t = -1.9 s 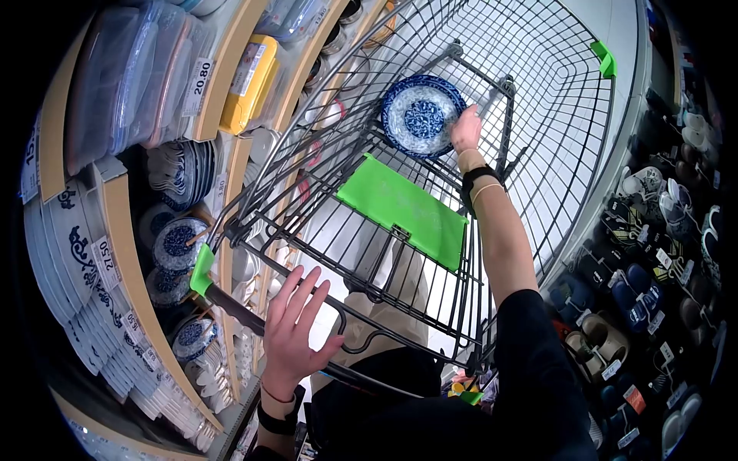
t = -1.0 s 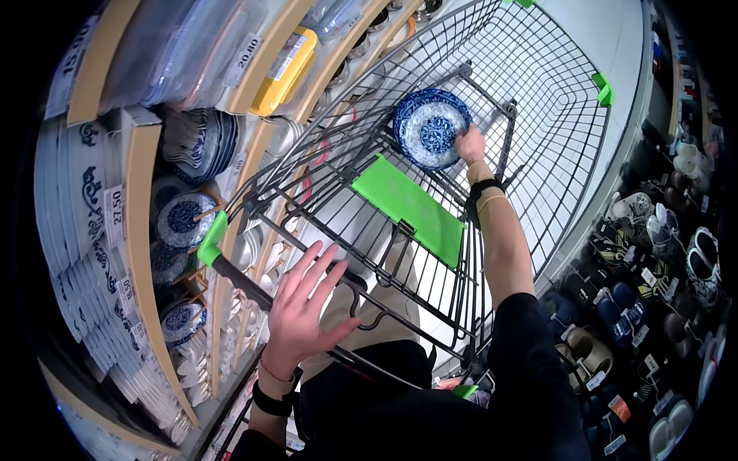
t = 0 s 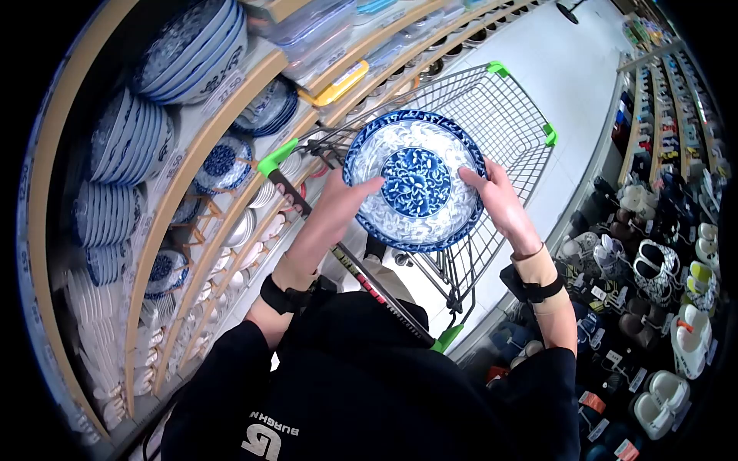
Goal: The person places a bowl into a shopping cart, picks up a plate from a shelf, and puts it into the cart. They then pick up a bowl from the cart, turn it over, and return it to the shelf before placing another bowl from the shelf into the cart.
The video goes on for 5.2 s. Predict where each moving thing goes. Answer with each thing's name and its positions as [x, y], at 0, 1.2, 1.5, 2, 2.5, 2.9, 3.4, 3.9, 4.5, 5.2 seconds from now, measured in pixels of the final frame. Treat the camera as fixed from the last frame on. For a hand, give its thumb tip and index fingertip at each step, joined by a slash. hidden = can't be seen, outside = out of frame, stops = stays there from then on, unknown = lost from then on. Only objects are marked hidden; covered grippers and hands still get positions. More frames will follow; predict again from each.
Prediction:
blue and white patterned plate: [415, 181] [177, 407] [184, 398] [199, 348] [209, 331] [184, 280] [182, 248] [184, 231] hidden hidden
left hand: [384, 178]/[385, 163] [168, 396]/[161, 404] [171, 391]/[159, 389] [190, 360]/[185, 337] [198, 344]/[189, 334] [175, 300]/[162, 288] [172, 272]/[159, 260] [169, 255]/[162, 243] [169, 241]/[167, 236] [170, 240]/[168, 237]
right hand: [460, 171]/[454, 161] [175, 385]/[167, 402] [184, 373]/[170, 376] [200, 344]/[204, 327] [224, 320]/[220, 304] [209, 255]/[183, 251] [205, 217]/[176, 216] [202, 205]/[189, 198] [196, 198]/[195, 193] [190, 200]/[192, 192]

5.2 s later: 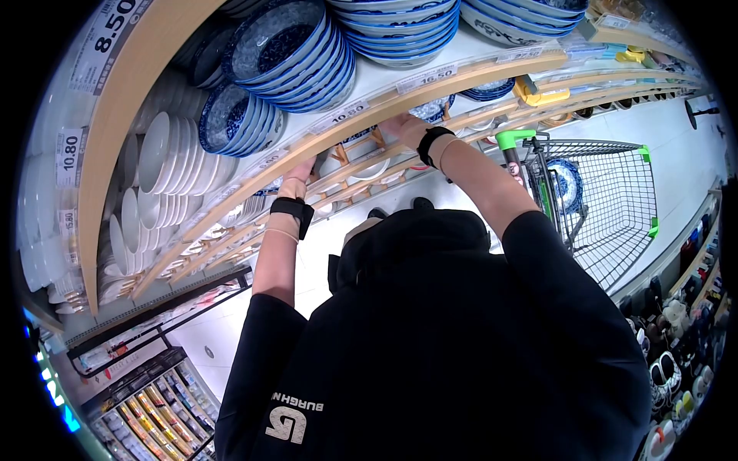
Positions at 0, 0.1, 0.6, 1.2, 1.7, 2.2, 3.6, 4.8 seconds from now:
blue and white patterned plate: hidden hidden [352, 139] [352, 139] [348, 142] [337, 136] [342, 131] [342, 132]
left hand: [317, 142]/[310, 138] [315, 144]/[308, 138] [311, 147]/[305, 142] [315, 142]/[312, 138] [312, 147]/[310, 142] [311, 173]/[307, 166] [328, 159]/[328, 150] [327, 161]/[329, 161]
right hand: [370, 114]/[370, 106] [371, 122]/[370, 110] [369, 120]/[373, 115] [368, 117]/[376, 109] [363, 120]/[377, 108] [398, 68]/[376, 75] [390, 71]/[373, 79] [377, 112]/[375, 93]

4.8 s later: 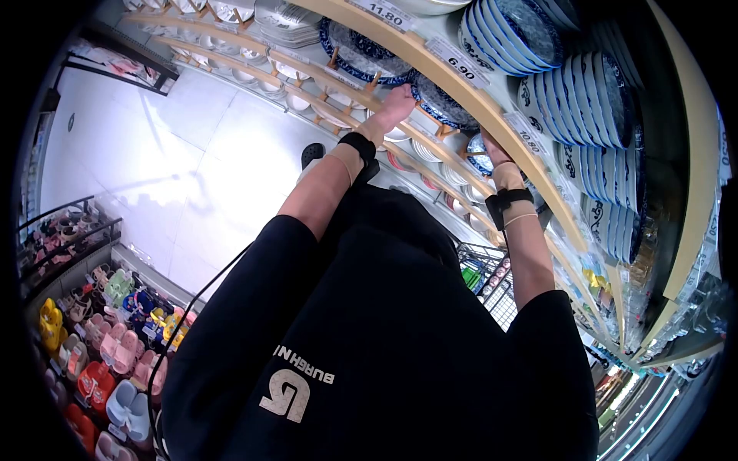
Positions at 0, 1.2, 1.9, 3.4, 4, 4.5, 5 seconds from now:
blue and white patterned plate: [471, 287] [471, 287] [471, 287] [463, 278] [460, 276] [458, 276] [481, 299]
left hand: [408, 98]/[411, 101] [295, 205]/[301, 200] [378, 289]/[386, 282] [451, 342]/[462, 337] [454, 343]/[464, 337] [455, 345]/[464, 340] [464, 355]/[473, 350]
right hand: [480, 129]/[491, 117] [339, 263]/[341, 249] [406, 346]/[414, 334] [468, 294]/[470, 295] [466, 291]/[470, 294] [465, 290]/[464, 292] [488, 314]/[485, 314]

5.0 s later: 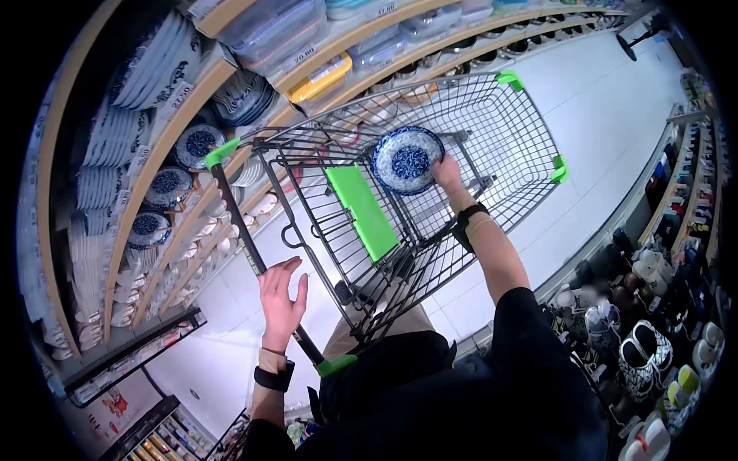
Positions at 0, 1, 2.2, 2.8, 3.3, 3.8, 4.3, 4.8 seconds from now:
blue and white patterned plate: [409, 161] [375, 278] [361, 386] [374, 333] [384, 258] [406, 243] [384, 329] [386, 330]
left hand: [304, 277]/[299, 263] [311, 312]/[316, 270] [295, 370]/[273, 362] [314, 335]/[310, 323] [323, 270]/[332, 253] [284, 251]/[347, 216] unknown
right hand: [436, 158]/[440, 160] [442, 282]/[432, 252] [424, 403]/[414, 434] [437, 342]/[432, 331] [437, 278]/[434, 257] [455, 285]/[468, 269] [445, 343]/[438, 353] [446, 347]/[441, 361]

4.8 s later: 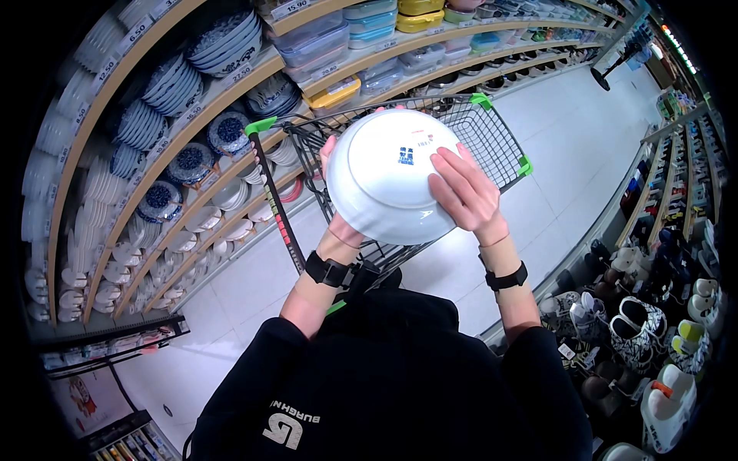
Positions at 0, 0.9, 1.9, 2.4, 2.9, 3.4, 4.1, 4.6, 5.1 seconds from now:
blue and white patterned plate: [397, 175] [406, 153] [391, 226] [247, 278] [176, 287] [167, 207] [182, 176] [192, 172] [193, 172]
right hand: [438, 184]/[435, 177] [443, 169]/[448, 159] [427, 219]/[430, 220] [268, 276]/[284, 262] [178, 282]/[188, 277] [193, 196]/[178, 187] [208, 154]/[193, 150] [205, 155]/[201, 148] [204, 152]/[201, 147]

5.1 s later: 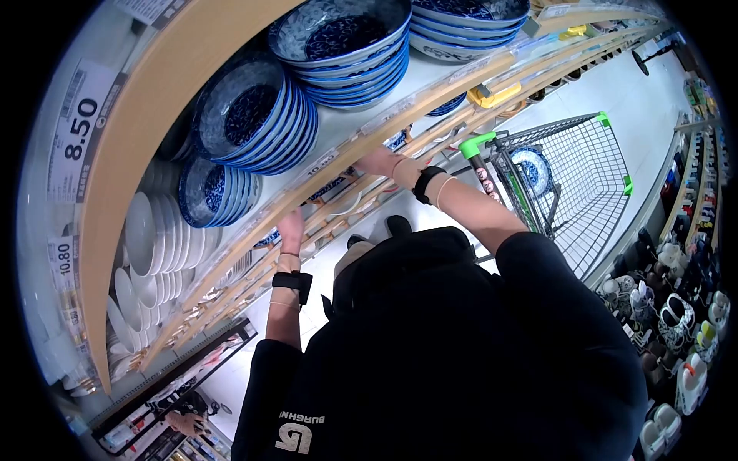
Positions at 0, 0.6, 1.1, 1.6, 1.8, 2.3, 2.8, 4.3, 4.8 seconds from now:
left hand: [294, 200]/[291, 192] [295, 201]/[292, 196] [289, 203]/[286, 200] stops

